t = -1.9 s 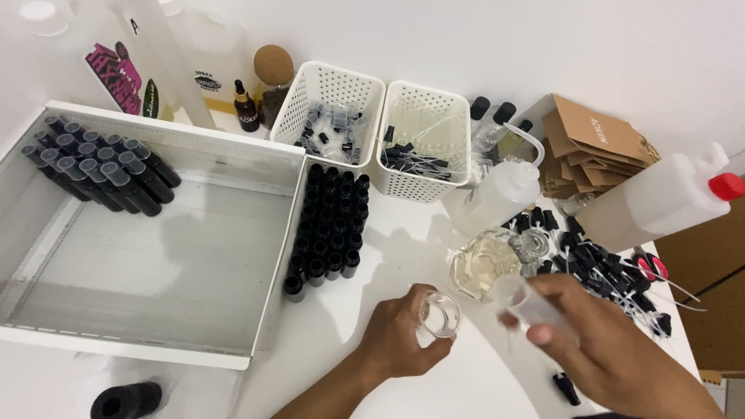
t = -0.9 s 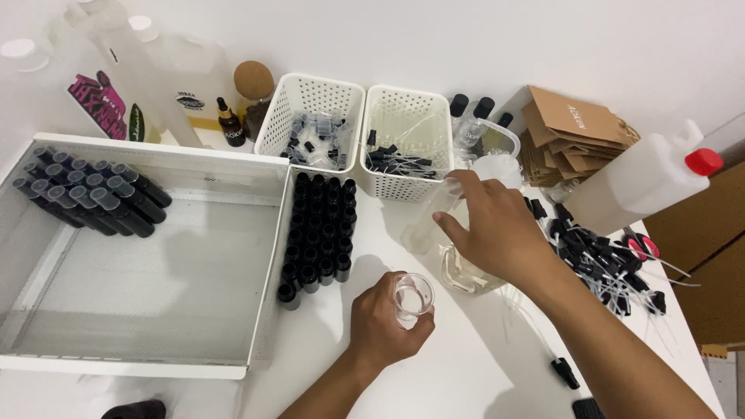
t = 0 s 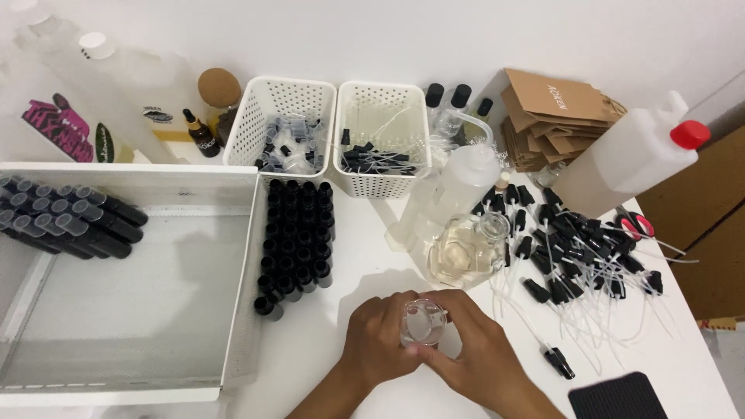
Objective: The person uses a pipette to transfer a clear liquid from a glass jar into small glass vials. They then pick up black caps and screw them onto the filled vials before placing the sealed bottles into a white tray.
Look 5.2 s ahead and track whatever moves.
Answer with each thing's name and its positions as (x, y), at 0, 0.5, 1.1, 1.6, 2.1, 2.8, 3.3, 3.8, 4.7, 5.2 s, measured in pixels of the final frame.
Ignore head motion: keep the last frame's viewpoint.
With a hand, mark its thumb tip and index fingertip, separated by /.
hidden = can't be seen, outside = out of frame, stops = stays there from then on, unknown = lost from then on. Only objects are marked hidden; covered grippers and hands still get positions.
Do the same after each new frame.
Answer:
small clear glass beaker: (423, 322) (463, 317) (460, 330) (457, 337) (459, 338) (462, 333) (486, 321) (465, 314) (454, 311) (450, 310)
small black vial: (268, 307) (268, 307) (268, 307) (274, 313) (338, 345) (368, 328) (392, 300) (415, 313) stops
left hand: (417, 329)/(415, 300) (399, 297)/(407, 297) (283, 301)/(268, 286) (274, 318)/(260, 314) (335, 358)/(325, 332) (362, 337)/(375, 310) (402, 315)/(391, 283) (404, 320)/(412, 294) stops
right hand: (411, 348)/(425, 299) (457, 339)/(471, 301) (458, 352)/(465, 310) (453, 362)/(459, 319) (457, 366)/(459, 323) (459, 355)/(463, 307) (478, 344)/(499, 298) (464, 339)/(468, 289) (454, 335)/(450, 294) (451, 333)/(445, 291)

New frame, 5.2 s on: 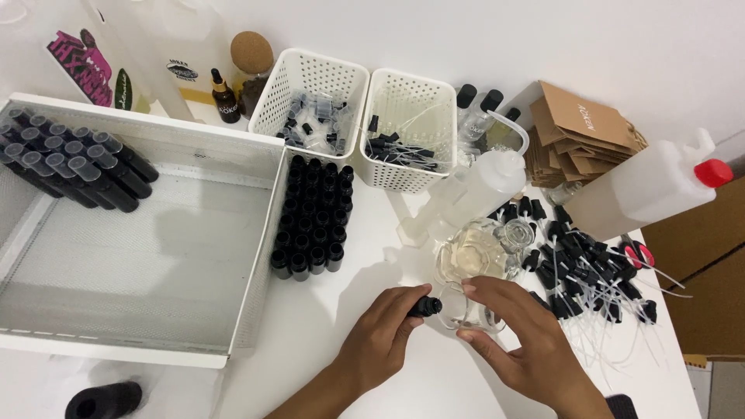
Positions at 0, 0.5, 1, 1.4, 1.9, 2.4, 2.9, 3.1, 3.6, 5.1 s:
right hand: (465, 333)/(467, 290) (464, 333)/(465, 293) (463, 331)/(463, 292) (462, 331)/(460, 292) (460, 329)/(457, 291) (461, 328)/(454, 290) (460, 327)/(451, 292) (460, 327)/(449, 291) (459, 326)/(446, 291) (475, 306)/(445, 291)

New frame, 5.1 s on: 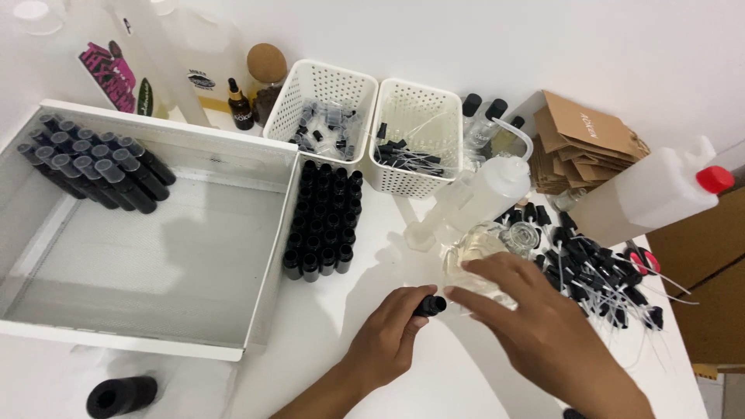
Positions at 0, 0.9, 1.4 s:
small clear glass beaker: (475, 291) (444, 310) (444, 305)
small black vial: (428, 306) (393, 300) (402, 302)
left hand: (419, 317)/(433, 290) (392, 310)/(403, 285) (399, 314)/(411, 287)
right hand: (482, 304)/(453, 289) (438, 346)/(461, 289) (551, 380)/(564, 362)

